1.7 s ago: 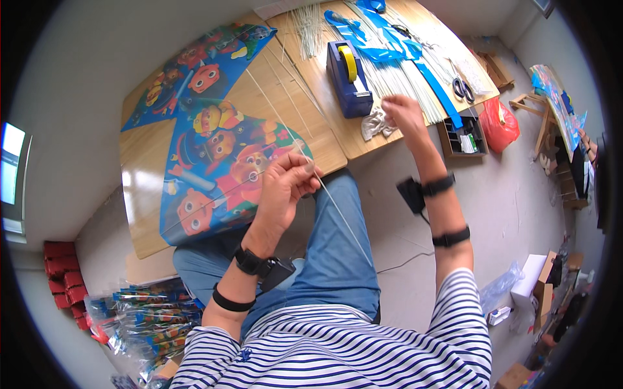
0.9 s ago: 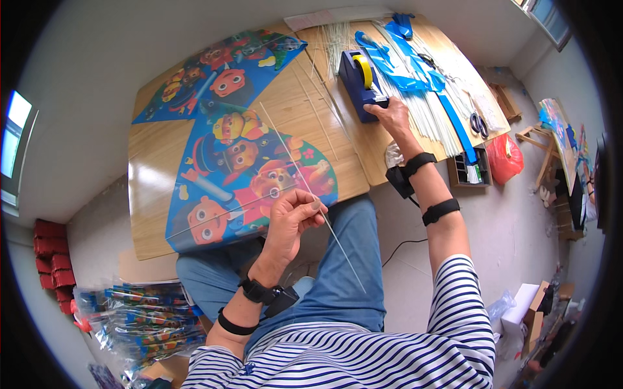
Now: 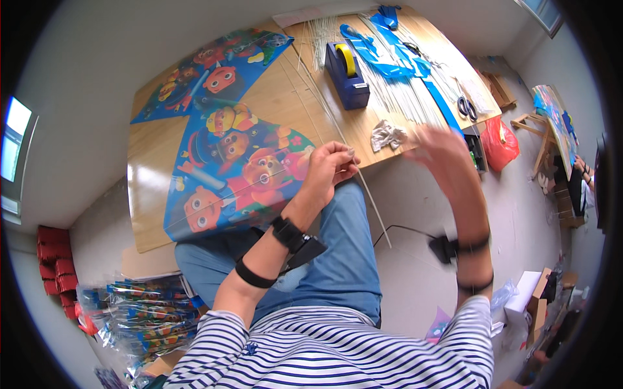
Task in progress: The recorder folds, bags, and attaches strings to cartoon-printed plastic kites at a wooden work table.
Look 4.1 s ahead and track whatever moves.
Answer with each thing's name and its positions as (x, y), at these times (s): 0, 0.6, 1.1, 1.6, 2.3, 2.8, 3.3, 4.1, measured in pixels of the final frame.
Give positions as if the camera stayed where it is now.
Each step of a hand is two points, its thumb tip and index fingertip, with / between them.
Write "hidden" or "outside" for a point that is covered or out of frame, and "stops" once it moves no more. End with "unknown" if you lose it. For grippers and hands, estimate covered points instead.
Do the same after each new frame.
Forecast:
thin white kite rod: (345, 142) (386, 171) (352, 138) (313, 97) (323, 97) (323, 97) hidden hidden
long strip of clear tape: (382, 115) (402, 200) (391, 178) (383, 180) (389, 182) (391, 191) (374, 208) (212, 235)
left hand: (350, 152)/(349, 152) (379, 157)/(378, 158) (349, 136)/(346, 137) (310, 95)/(312, 96) (344, 100)/(342, 103) (362, 106)/(359, 108) (299, 118)/(290, 110) (130, 256)/(125, 255)
right hand: (431, 137)/(423, 138) (427, 273)/(425, 277) (421, 275)/(420, 274) (416, 277)/(417, 274) (412, 274)/(413, 272) (410, 278)/(412, 276) (411, 258)/(412, 254) (349, 178)/(344, 173)

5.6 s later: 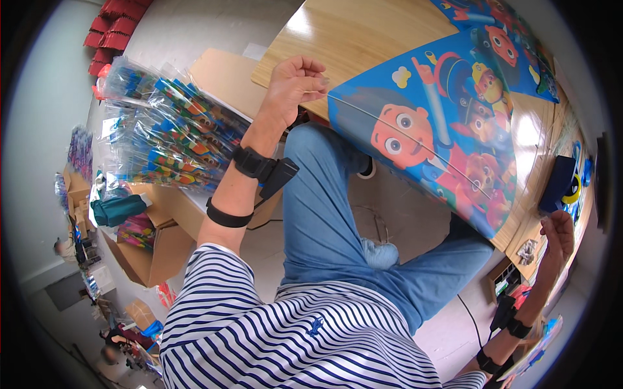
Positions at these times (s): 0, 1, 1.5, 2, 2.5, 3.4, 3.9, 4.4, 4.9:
left hand: (322, 81)/(321, 69) (324, 81)/(322, 71) (316, 75)/(314, 65) (317, 83)/(314, 72) (318, 87)/(314, 76) (316, 80)/(318, 73) (304, 68)/(304, 64) (316, 76)/(314, 69) (320, 86)/(316, 72)
right hand: (549, 223)/(553, 213) (547, 222)/(552, 212) (542, 223)/(547, 213) (545, 236)/(549, 226) (557, 259)/(560, 249) (586, 261)/(587, 251) (580, 263)/(579, 261) (573, 269)/(576, 260) (568, 270)/(572, 259)

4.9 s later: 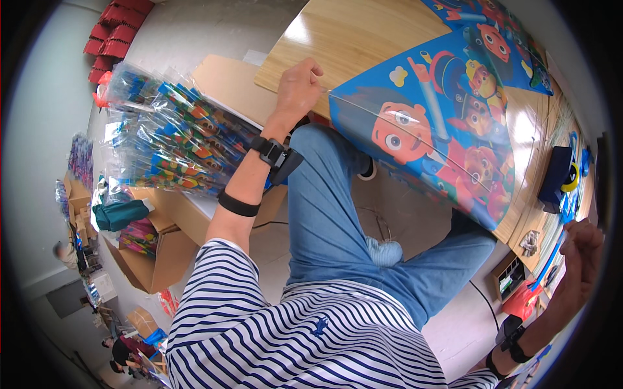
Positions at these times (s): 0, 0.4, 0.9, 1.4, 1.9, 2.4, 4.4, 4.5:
long strip of clear tape: (456, 154) (455, 154) (456, 158) (446, 140) (430, 150) stops
left hand: (320, 88)/(317, 75) (320, 86)/(317, 76) (319, 85)/(314, 76) (314, 88)/(303, 80) (307, 86)/(297, 79) (313, 87)/(301, 80) stops
right hand: (572, 250)/(575, 238) (573, 244)/(575, 234) (574, 240)/(577, 226) (548, 219)/(553, 205) (515, 207)/(518, 200) (512, 212)/(514, 205) (512, 207)/(514, 200) (514, 212)/(515, 205)

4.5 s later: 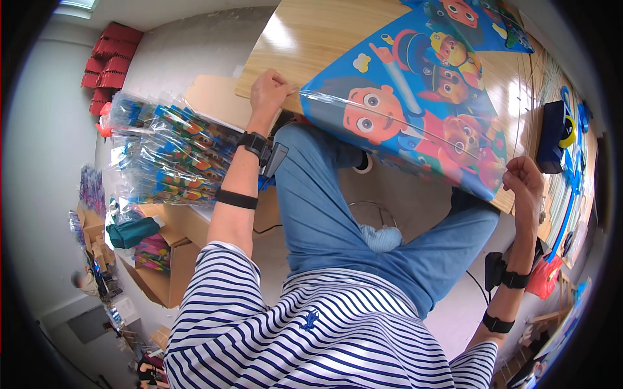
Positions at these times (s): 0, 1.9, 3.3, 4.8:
long strip of clear tape: (406, 124) (371, 40) (297, 32) (377, 15)
left hand: (294, 88)/(282, 86) (291, 120)/(284, 116) (381, 147)/(361, 106) (330, 109)/(343, 106)

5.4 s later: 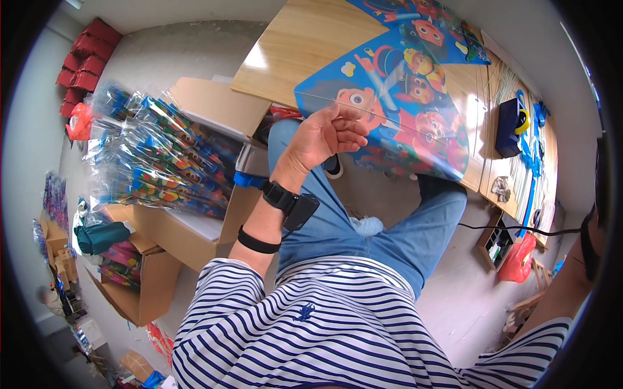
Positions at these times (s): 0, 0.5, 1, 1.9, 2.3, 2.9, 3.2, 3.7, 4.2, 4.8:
long strip of clear tape: (428, 44) (464, 37) (441, 99) (408, 124) (411, 137) (407, 139) (407, 139) (397, 121) (381, 118) (381, 121)
left hand: (333, 102)/(357, 114) (326, 114)/(328, 110) (293, 105)/(291, 101) (260, 104)/(257, 103) (249, 95)/(242, 97) (245, 87)/(239, 83) (246, 86)/(239, 83) (247, 75)/(245, 76) (258, 76)/(257, 75) (276, 88)/(273, 84)

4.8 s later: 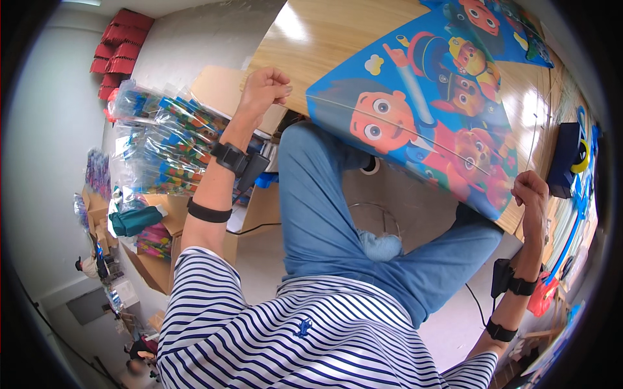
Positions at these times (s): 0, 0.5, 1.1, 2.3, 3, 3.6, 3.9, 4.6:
long strip of clear tape: (411, 136) (420, 137) (420, 137) (420, 139) (410, 133) (416, 131) (418, 126) (424, 123)
left hand: (289, 88)/(286, 82) (301, 83)/(300, 76) (303, 82)/(303, 74) (293, 78)/(293, 69) (277, 78)/(276, 69) (297, 87)/(293, 78) stops
right hand: (519, 186)/(516, 185) (531, 185)/(529, 185) (533, 183)/(531, 184) (531, 184)/(528, 182) (512, 181)/(511, 181) (533, 192)/(531, 191) (539, 190)/(537, 190) (548, 189)/(546, 190)

